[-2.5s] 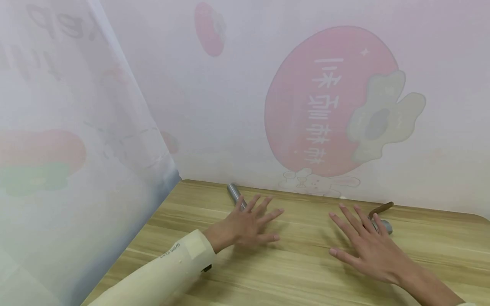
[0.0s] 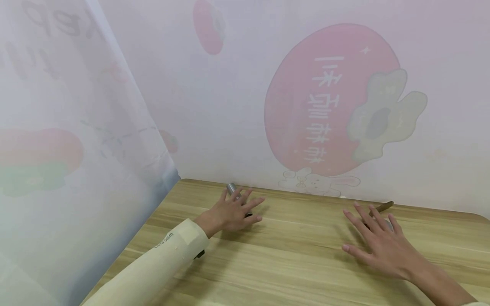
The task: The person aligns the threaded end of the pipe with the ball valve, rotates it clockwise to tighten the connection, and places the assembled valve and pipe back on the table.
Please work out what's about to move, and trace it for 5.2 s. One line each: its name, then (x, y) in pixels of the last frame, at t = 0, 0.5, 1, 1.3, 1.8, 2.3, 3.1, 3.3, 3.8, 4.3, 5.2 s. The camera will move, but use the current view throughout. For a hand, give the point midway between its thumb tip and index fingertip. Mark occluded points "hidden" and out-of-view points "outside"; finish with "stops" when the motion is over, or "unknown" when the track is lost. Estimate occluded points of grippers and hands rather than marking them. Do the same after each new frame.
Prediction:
right hand: (333, 226) (334, 224) (338, 223) (341, 223) (344, 223) (347, 223) (347, 224) (348, 225) (348, 227) (349, 228) (351, 230)

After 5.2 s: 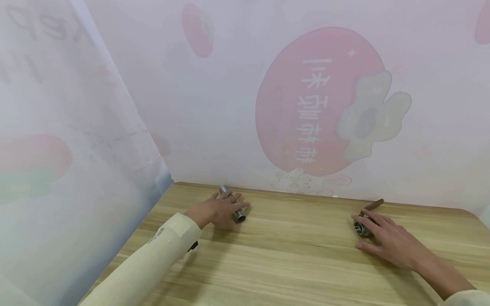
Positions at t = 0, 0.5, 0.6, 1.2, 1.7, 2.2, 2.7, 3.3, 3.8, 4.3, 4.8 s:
left hand: (235, 213) (226, 208) (226, 208) (223, 207) (222, 206) (221, 205) (224, 204) (224, 203) (225, 206) stops

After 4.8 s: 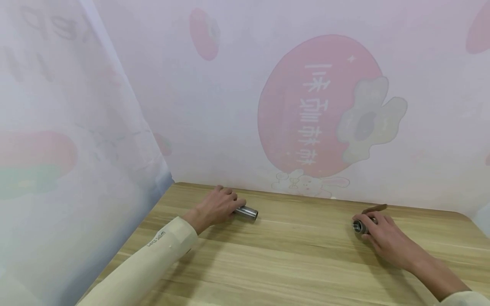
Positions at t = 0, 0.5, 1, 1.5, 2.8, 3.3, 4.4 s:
silver metal pipe: (236, 209) (239, 210) (239, 211) (242, 213) (247, 216) (249, 217) (253, 220)
left hand: (228, 208) (232, 211) (232, 213) (235, 214) (241, 218) (244, 219) (246, 221)

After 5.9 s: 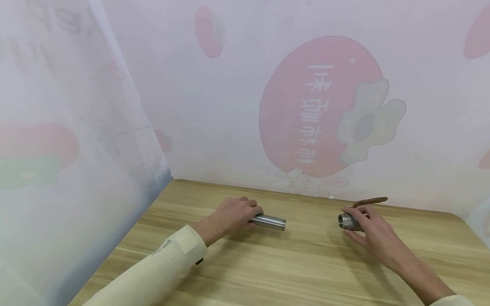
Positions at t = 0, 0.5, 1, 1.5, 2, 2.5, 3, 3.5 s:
silver metal pipe: (260, 219) (263, 220) (265, 219) (270, 219) (270, 220) stops
left hand: (249, 220) (252, 220) (255, 220) (260, 220) stops

